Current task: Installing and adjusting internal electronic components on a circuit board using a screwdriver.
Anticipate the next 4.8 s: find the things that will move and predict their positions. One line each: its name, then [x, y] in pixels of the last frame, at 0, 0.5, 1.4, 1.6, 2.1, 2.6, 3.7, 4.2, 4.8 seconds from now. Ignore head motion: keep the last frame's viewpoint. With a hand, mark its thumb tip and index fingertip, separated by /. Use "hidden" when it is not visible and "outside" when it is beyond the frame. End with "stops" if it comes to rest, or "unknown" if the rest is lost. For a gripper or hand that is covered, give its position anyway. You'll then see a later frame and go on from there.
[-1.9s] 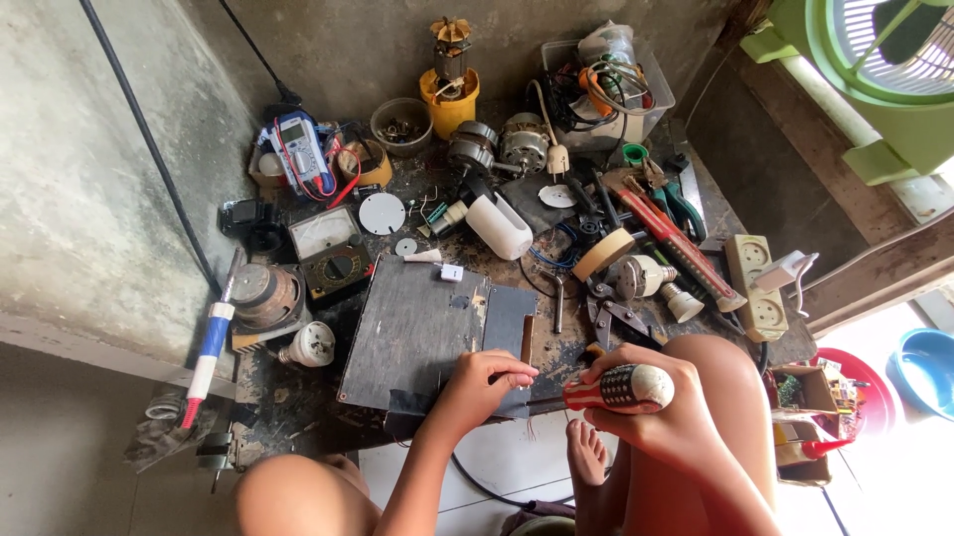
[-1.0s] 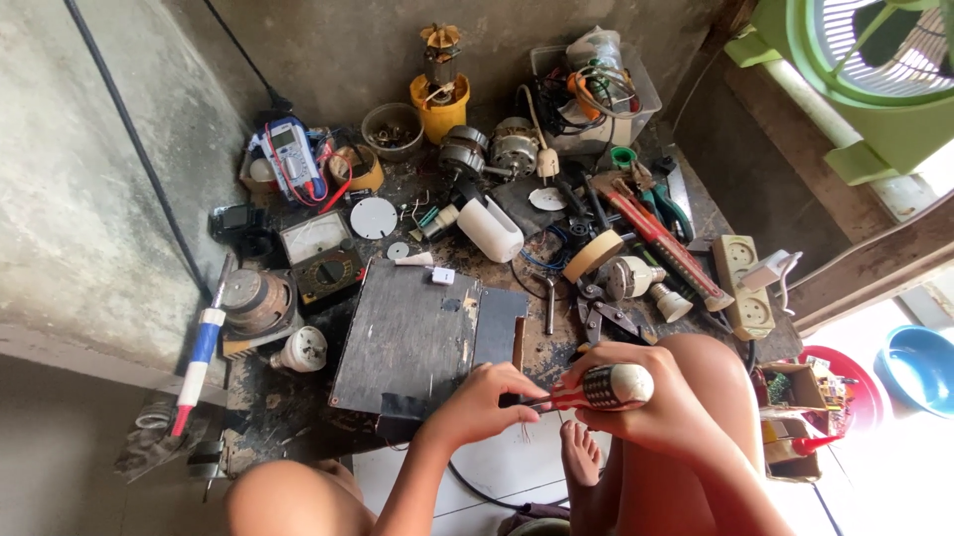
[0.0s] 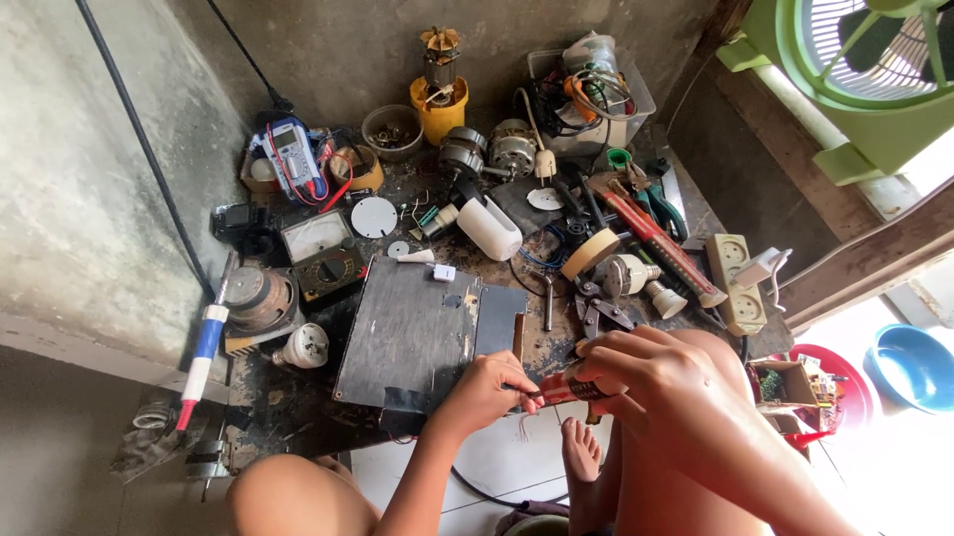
red and black screwdriver: [566, 389] [575, 378] [559, 378] [566, 375] [568, 389] [562, 313] [543, 275] [542, 273] [545, 251]
left hand: [528, 402]/[541, 396] [529, 400]/[542, 389] [519, 389]/[535, 395] [516, 391]/[536, 397] [534, 408]/[541, 396] [506, 364]/[519, 344] [472, 324]/[469, 307] [470, 322]/[469, 306] [492, 300]/[493, 286]
right hand: [602, 418]/[586, 382] [605, 394]/[612, 368] [616, 401]/[578, 344] [616, 383]/[595, 338] [584, 380]/[644, 390] [538, 330]/[555, 326] [505, 282]/[519, 281] [507, 282]/[517, 281] [514, 276]/[515, 267]

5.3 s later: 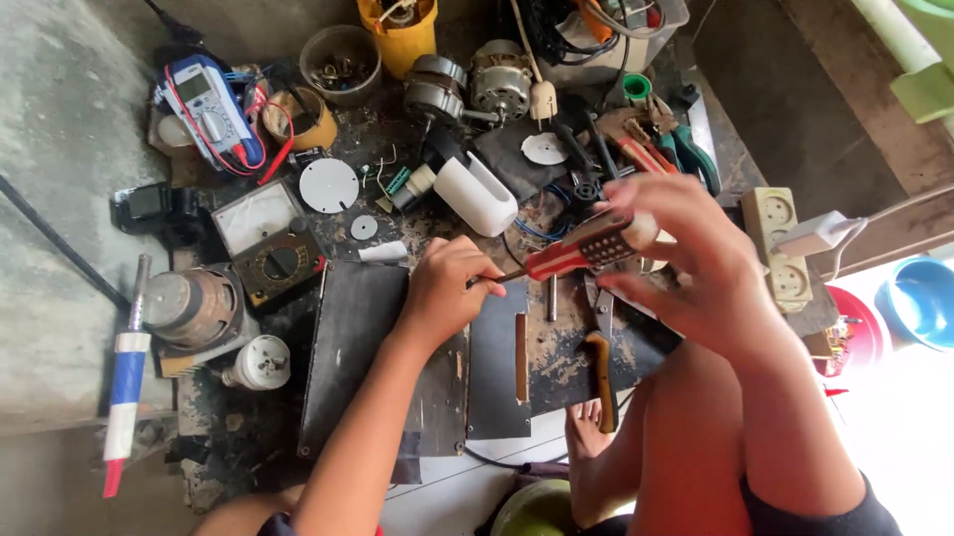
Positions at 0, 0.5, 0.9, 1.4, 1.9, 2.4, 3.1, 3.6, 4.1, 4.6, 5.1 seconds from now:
red and black screwdriver: [569, 253] [554, 285] [569, 262] [576, 273] [577, 259] [829, 248] [786, 260] [616, 342] [521, 323] [508, 310] [503, 300]
flat black electronics case: [413, 360] [413, 360] [413, 360] [413, 360] [413, 360] [412, 363] [398, 359] [382, 388] [378, 411] [365, 424] [362, 426]
left hand: [496, 283]/[498, 286] [503, 300]/[503, 280] [494, 285]/[497, 278] [499, 289]/[508, 279] [496, 284]/[505, 290] [519, 338]/[505, 276] [460, 329]/[489, 271] [431, 348]/[454, 295] [402, 365]/[416, 310] [392, 370]/[402, 312] [397, 365]/[411, 312]
right hand: [610, 287]/[619, 207] [548, 263]/[605, 252] [598, 292]/[598, 218] [591, 257]/[650, 259] [553, 288]/[575, 233] [688, 182]/[690, 192] [631, 238]/[647, 211] [576, 313]/[537, 312] [524, 324]/[529, 299] [561, 290]/[547, 269] [547, 313]/[555, 303]

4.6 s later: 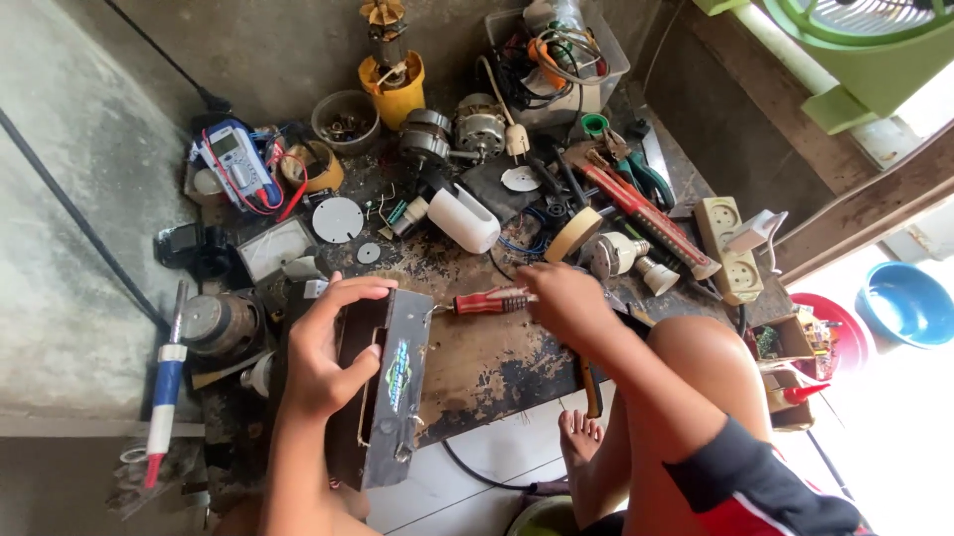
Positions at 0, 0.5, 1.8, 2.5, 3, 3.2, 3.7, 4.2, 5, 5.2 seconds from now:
flat black electronics case: [359, 387] [358, 384] [287, 393] [327, 384] [360, 386] [378, 378] [375, 374] [366, 375] stops
green paintbrush with red tip: hidden hidden [360, 337] [371, 366] [395, 426] [406, 438] [438, 394] [445, 384] [465, 397] [470, 394]
left hand: [382, 348]/[388, 299] [386, 345]/[396, 299] [292, 353]/[287, 296] [351, 346]/[357, 287] [444, 355]/[455, 317] [457, 338]/[475, 320] [461, 336]/[477, 323] [462, 348]/[472, 338] [474, 346]/[470, 343] [476, 347]/[471, 345]
right hand: [535, 297]/[523, 280] [530, 324]/[536, 314] [470, 324]/[468, 312] [468, 298]/[443, 311] [544, 380]/[542, 357] [507, 369]/[489, 405] [515, 348]/[489, 373] [504, 400]/[484, 404] [494, 435]/[521, 443] [509, 419]/[530, 427]

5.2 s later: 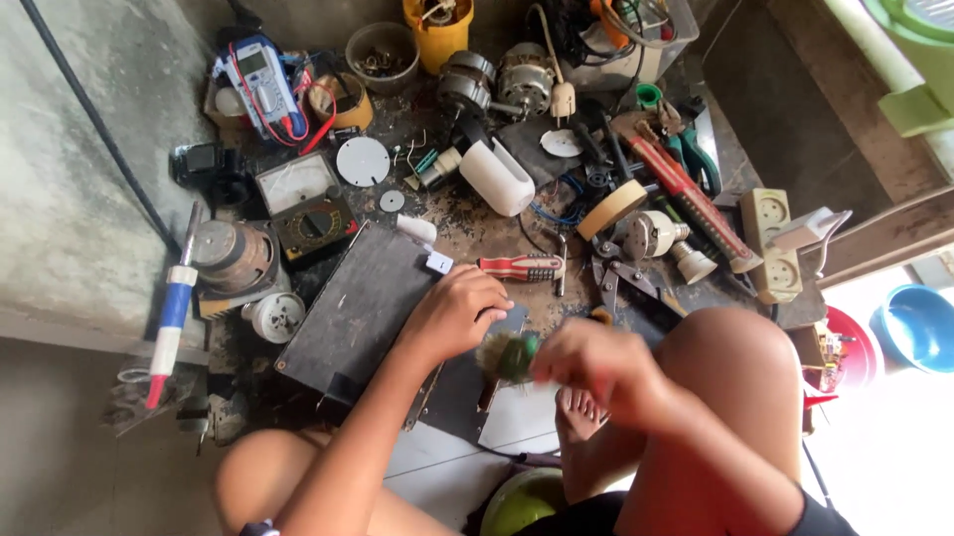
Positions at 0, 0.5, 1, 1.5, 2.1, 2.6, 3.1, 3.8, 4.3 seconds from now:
green paintbrush with red tip: [534, 360] [558, 370] [556, 342] [570, 324] [567, 326] [548, 300] [543, 292] [539, 295] [539, 343]
left hand: [507, 313]/[502, 310] [507, 311]/[503, 309] [503, 305]/[502, 303] [514, 379]/[512, 331] [501, 372]/[496, 318] [489, 353]/[505, 303] [492, 355]/[505, 301] [476, 342]/[513, 283] [473, 339]/[511, 287]
right hand: [550, 391]/[570, 402] [530, 370]/[524, 355] [547, 333]/[530, 344] [551, 320]/[531, 323] [516, 353]/[509, 337] [509, 326]/[509, 325] [505, 323]/[499, 327] [506, 307]/[500, 298] [498, 336]/[502, 322]

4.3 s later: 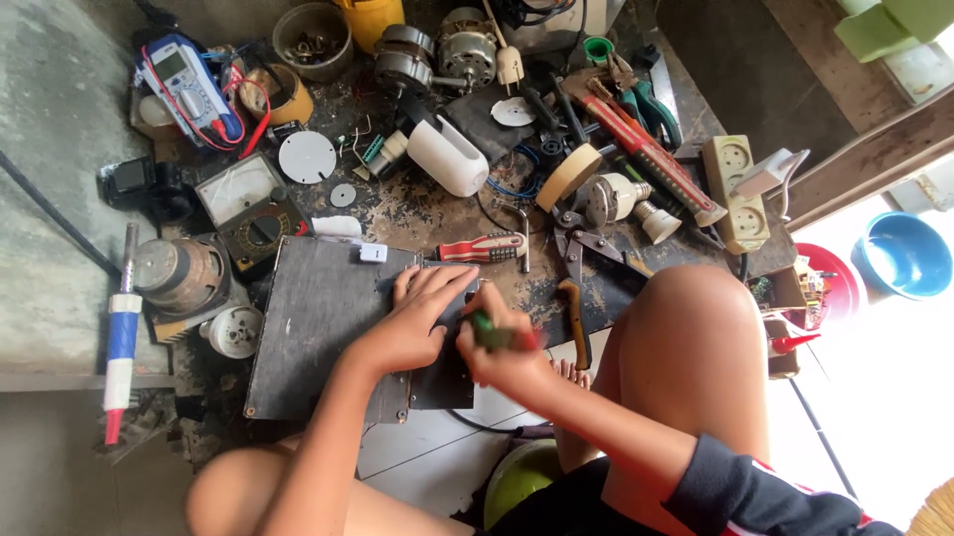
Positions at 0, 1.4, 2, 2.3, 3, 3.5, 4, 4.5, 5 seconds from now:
flat black electronics case: [362, 329] [362, 329] [362, 329] [362, 329] [362, 329] [362, 329] [373, 337] [363, 343] [348, 342]
green paintbrush with red tip: [495, 331] [518, 316] [508, 296] [524, 323] [715, 303] [594, 255] [499, 207] [514, 198] [514, 198]
left hand: [442, 329]/[475, 272] [428, 284]/[440, 247] [427, 282]/[442, 251] [429, 282]/[441, 253] [440, 284]/[444, 247] [480, 299]/[449, 248] [469, 306]/[472, 261] [439, 295]/[440, 259] [439, 289]/[439, 262]
right hand: [462, 324]/[465, 310] [537, 328]/[523, 345] [520, 305]/[506, 317] [545, 320]/[535, 333] [808, 335]/[767, 310] [638, 218]/[610, 233] [528, 193]/[539, 183] [513, 289]/[529, 282] [495, 274]/[494, 263]

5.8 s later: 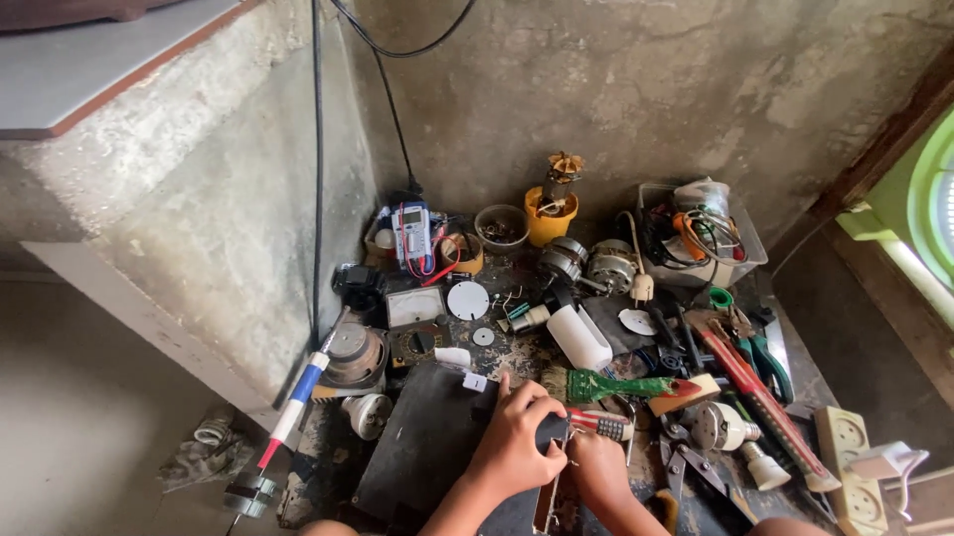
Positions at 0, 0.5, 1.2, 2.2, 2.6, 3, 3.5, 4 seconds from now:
flat black electronics case: [455, 454] [460, 455] [462, 440] [469, 450] [471, 445] stops
left hand: [554, 441]/[560, 420] [549, 433]/[555, 411] [523, 411]/[532, 382] [555, 431]/[558, 408] [551, 420]/[558, 407] [561, 441]/[575, 432] [566, 445]/[573, 438] [568, 446]/[573, 439]
right hand: [570, 454]/[573, 447] [570, 453]/[565, 436] [578, 448]/[587, 445] [591, 510]/[584, 501] [593, 483]/[581, 477] [593, 445]/[587, 443] [591, 465]/[591, 459] [598, 472]/[591, 464]

